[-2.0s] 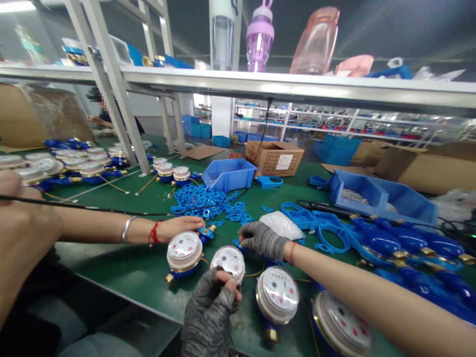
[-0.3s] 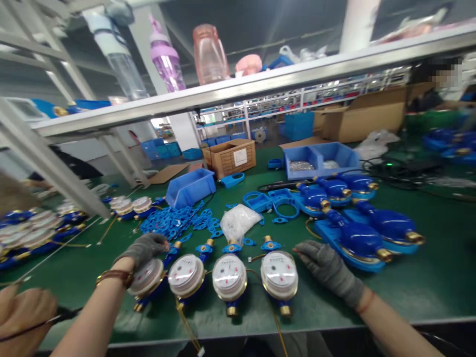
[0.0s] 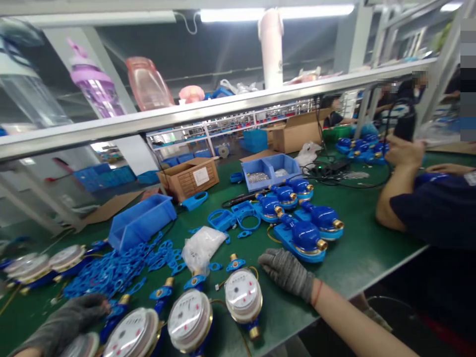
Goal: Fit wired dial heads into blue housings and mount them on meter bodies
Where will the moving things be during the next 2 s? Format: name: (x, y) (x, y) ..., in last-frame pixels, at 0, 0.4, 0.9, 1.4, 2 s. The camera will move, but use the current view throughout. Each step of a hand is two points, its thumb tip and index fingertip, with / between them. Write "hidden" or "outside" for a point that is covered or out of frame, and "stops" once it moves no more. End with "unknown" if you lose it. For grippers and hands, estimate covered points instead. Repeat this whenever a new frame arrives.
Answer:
assembled blue meter with brass ends: (301, 238) (301, 238) (298, 235) (315, 239) (314, 217)
assembled blue meter with brass ends: (321, 219) (321, 219) (318, 219) (340, 227) (334, 209)
right hand: (264, 263)/(259, 262) (292, 260)/(282, 253) (333, 236)/(314, 211) (363, 234)/(332, 216) (345, 222)/(332, 199)

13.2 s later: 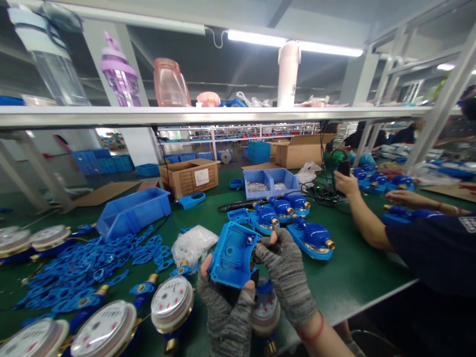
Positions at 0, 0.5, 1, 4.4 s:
blue plastic housing with ring: (237, 255) (239, 252) (239, 253) (253, 279)
left hand: (250, 270)/(212, 256) (246, 264)/(211, 246) (246, 263)/(207, 245) (237, 269)/(226, 255)

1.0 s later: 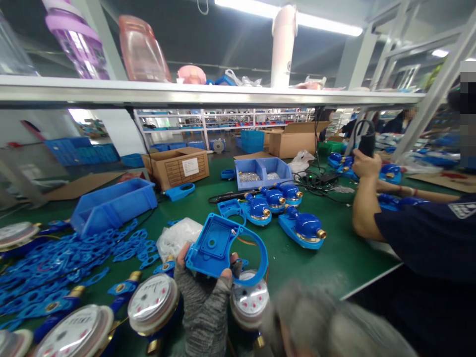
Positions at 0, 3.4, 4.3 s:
blue plastic housing with ring: (225, 250) (240, 271) (240, 266)
left hand: (232, 261)/(190, 242) (225, 265)/(214, 249) (225, 261)/(220, 249)
right hand: (259, 289)/(252, 281) (243, 252)/(244, 244) (252, 244)/(244, 243)

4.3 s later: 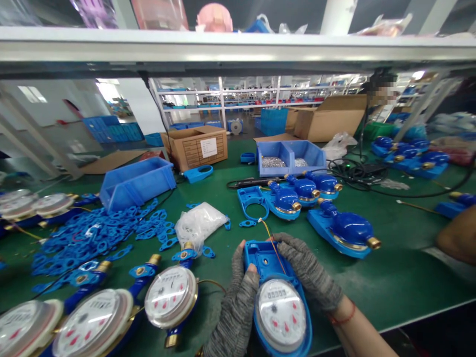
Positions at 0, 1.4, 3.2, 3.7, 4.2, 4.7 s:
white-dial water meter with yellow wire: (281, 313) (306, 291) (345, 228) stops
white-dial water meter with yellow wire: (172, 297) (172, 297) (172, 297) (234, 313) (269, 293) (269, 293)
blue plastic housing with ring: (271, 275) (288, 249) (327, 233) stops
blue plastic housing with ring: (253, 202) (253, 202) (253, 202) (251, 204) (251, 206) (228, 218)
right hand: (283, 246)/(271, 241) (304, 300)/(307, 253) (326, 251)/(314, 232) (263, 220)/(255, 218) (284, 240)/(266, 232) (321, 282)/(297, 278)

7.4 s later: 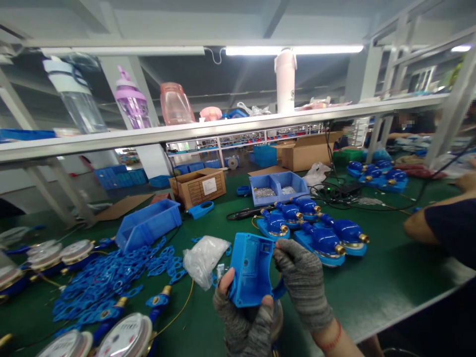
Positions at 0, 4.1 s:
blue plastic housing with ring: (253, 270) (257, 286)
left hand: (244, 292)/(223, 273) (242, 268)/(240, 262)
right hand: (275, 245)/(272, 246) (262, 256)/(256, 257)

